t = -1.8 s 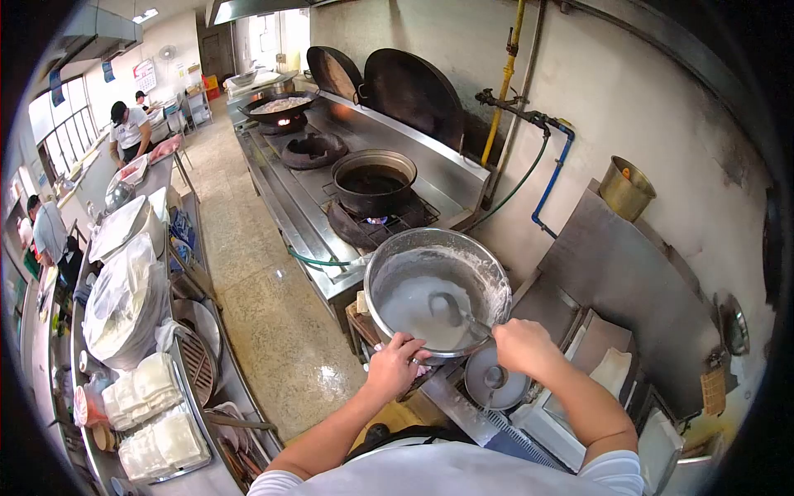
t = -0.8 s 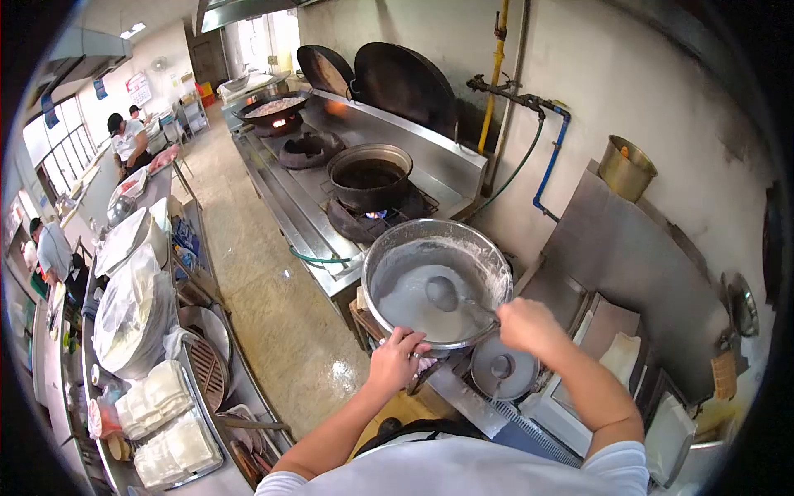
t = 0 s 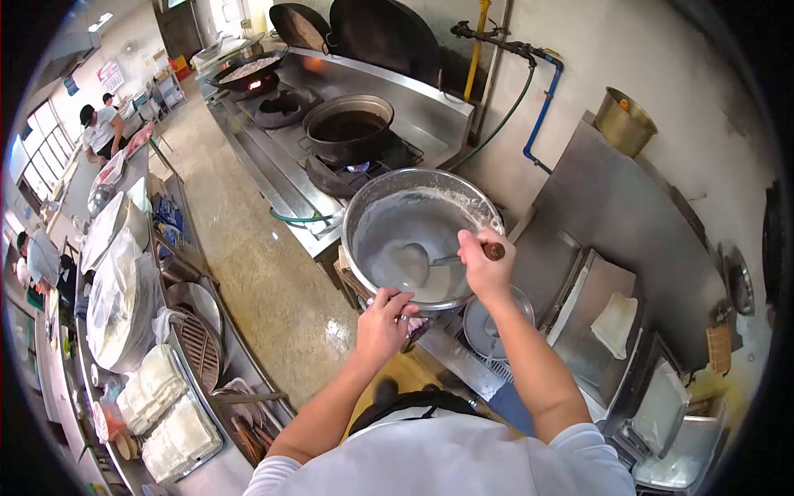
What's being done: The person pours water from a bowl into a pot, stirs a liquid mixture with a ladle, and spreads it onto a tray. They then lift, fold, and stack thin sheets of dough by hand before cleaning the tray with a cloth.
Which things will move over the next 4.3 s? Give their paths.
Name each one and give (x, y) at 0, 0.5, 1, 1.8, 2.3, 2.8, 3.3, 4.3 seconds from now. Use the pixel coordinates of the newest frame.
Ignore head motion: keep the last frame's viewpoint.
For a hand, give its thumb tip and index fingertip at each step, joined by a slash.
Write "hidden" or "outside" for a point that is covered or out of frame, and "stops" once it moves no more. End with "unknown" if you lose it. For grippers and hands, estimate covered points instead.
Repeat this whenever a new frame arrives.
metal ladle with wooden handle: (444, 260) (440, 268) (435, 271) (444, 291) (451, 288) (450, 287) (450, 290) (454, 285)
right hand: (463, 234)/(469, 252) (430, 284)/(442, 294) (440, 282)/(451, 294) (443, 297)/(459, 309) (442, 297)/(456, 310) (442, 296)/(456, 311) (434, 299)/(451, 311) (450, 291)/(464, 304)

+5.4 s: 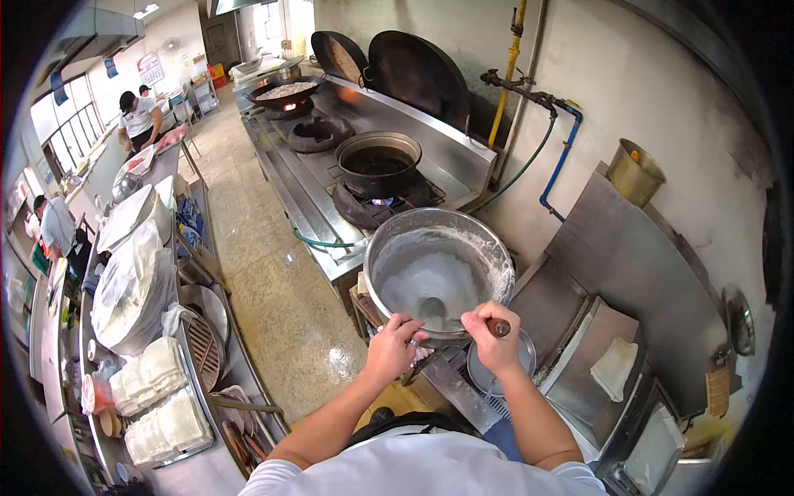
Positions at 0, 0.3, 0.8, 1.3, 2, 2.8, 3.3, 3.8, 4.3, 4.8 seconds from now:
metal ladle with wooden handle: (459, 319) (460, 309) (462, 308) (462, 311) (442, 314) (449, 312) (469, 316) (469, 316) (469, 316) hidden
left hand: (422, 335)/(421, 325) (418, 337)/(421, 325) (423, 334)/(421, 324) (421, 335)/(420, 325) (424, 335)/(419, 325) (421, 336)/(420, 323) (449, 424)/(455, 415) outside outside (594, 492)/(599, 488)
right hand: (464, 317)/(474, 330) (451, 326)/(461, 335) (457, 321)/(467, 331) (458, 321)/(468, 332) (459, 310)/(465, 321) (477, 329)/(487, 319) (456, 440)/(458, 433) outside outside outside/(591, 493)

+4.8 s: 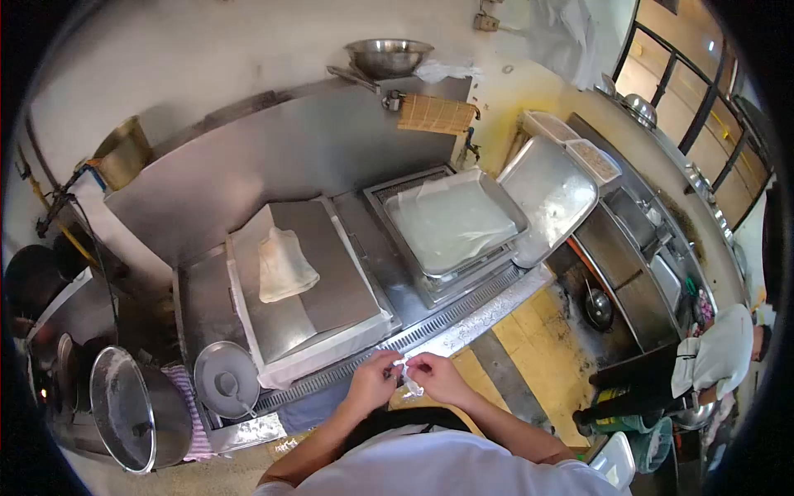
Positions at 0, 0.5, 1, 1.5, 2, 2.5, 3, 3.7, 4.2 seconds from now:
left hand: (400, 369)/(401, 359) (431, 306)/(422, 313) (442, 257)/(438, 251) (442, 255)/(438, 252) (442, 258)/(441, 257) (427, 206)/(419, 214) (400, 198)/(395, 206) (440, 218)/(427, 216) (463, 271)/(458, 269)
right hand: (409, 371)/(407, 365) (455, 288)/(461, 294) (472, 243)/(474, 245) (483, 237)/(483, 237) (501, 233)/(498, 230) (506, 218)/(505, 218) (505, 217)/(505, 217) (504, 217)/(505, 217) (479, 256)/(477, 254)

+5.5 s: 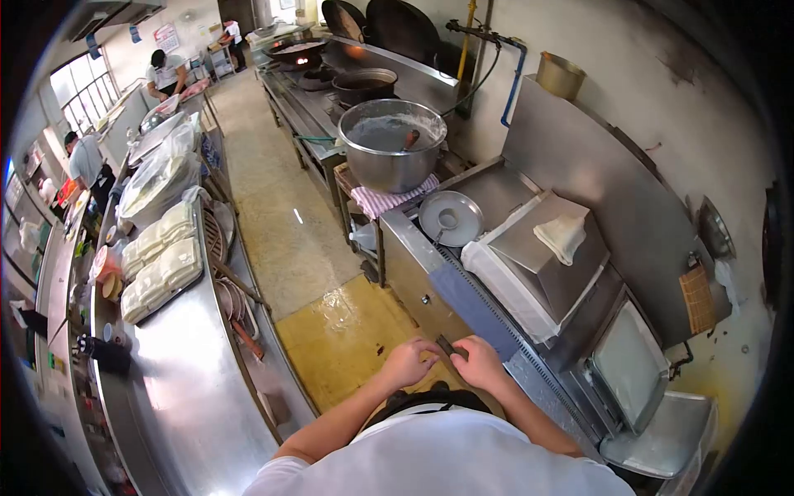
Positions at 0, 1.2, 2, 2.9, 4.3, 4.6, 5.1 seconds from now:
peaked steel steamer lid: (550, 252) (550, 252) (550, 252) (552, 248) (564, 190) (496, 133) (250, 140)
folded cream towel: (562, 236) (562, 236) (562, 236) (560, 233) (562, 184) (492, 147) (238, 168)
left hand: (437, 359)/(434, 350) (444, 301)/(457, 288) (454, 297)/(457, 288) (529, 259)/(529, 253) (505, 208)/(506, 201) (434, 174)/(438, 160) (215, 216)/(209, 201)
right hand: (454, 356)/(456, 346) (468, 326)/(475, 306) (473, 323)/(481, 323) (575, 226)/(582, 231) (572, 180)/(589, 173) (501, 151)/(521, 128) (252, 174)/(243, 145)

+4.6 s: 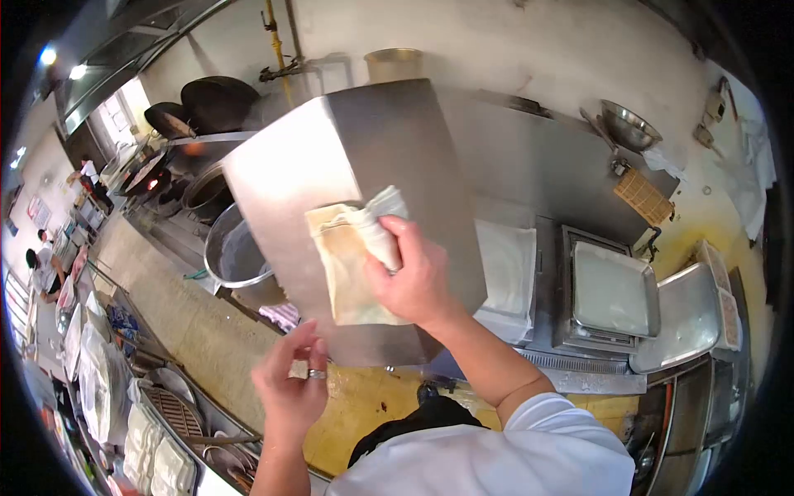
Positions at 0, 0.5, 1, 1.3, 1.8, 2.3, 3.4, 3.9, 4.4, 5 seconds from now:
peaked steel steamer lid: (356, 223) (130, 407) outside outside outside outside hidden hidden hidden hidden
folded cream towel: (360, 260) (152, 441) outside outside outside outside hidden hidden hidden hidden
left hand: (317, 344)/(311, 326) (178, 486)/(164, 478) outside outside outside outside (477, 398)/(468, 389) (493, 386)/(487, 369) (469, 386)/(467, 376) (465, 408)/(465, 399)
right hand: (373, 257)/(382, 219) (169, 434)/(140, 421) outside outside outside outside/(244, 495) (487, 394)/(482, 388) (524, 388)/(521, 375) (494, 397)/(493, 383) (480, 422)/(485, 408)

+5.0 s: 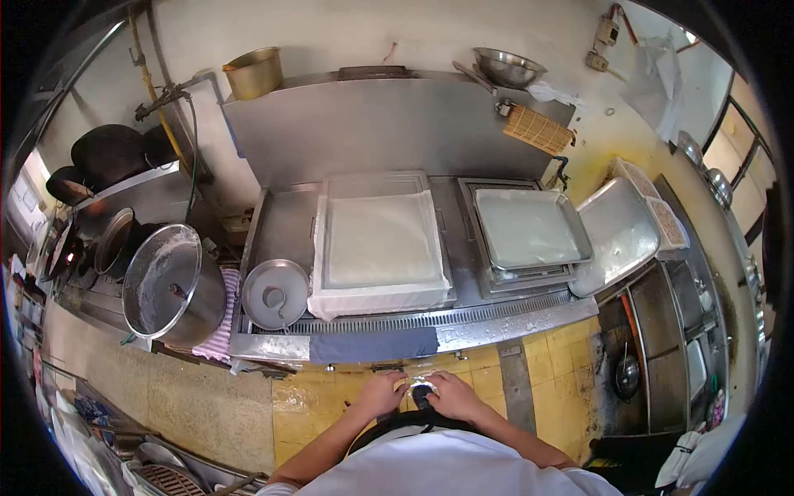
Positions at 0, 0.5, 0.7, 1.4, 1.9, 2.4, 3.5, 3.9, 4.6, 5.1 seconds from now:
white cloth with steamed rice sheet: (378, 248) (378, 248) (378, 248) (378, 248) (378, 248) (378, 248) (382, 252) (371, 236) (324, 465) hidden
left hand: (408, 386)/(405, 377) (423, 382)/(419, 371) (427, 376)/(422, 367) (439, 348)/(432, 340) (432, 340)/(424, 333) (377, 283)/(371, 277) (319, 197)/(320, 196) (293, 197)/(292, 193) outside unknown
right hand: (428, 396)/(428, 380) (440, 390)/(439, 375) (446, 382)/(443, 367) (469, 339)/(462, 329) (463, 324)/(457, 313) (449, 259)/(449, 252) (434, 188)/(436, 189) (455, 176)/(456, 174) (366, 354)/(372, 365) unknown

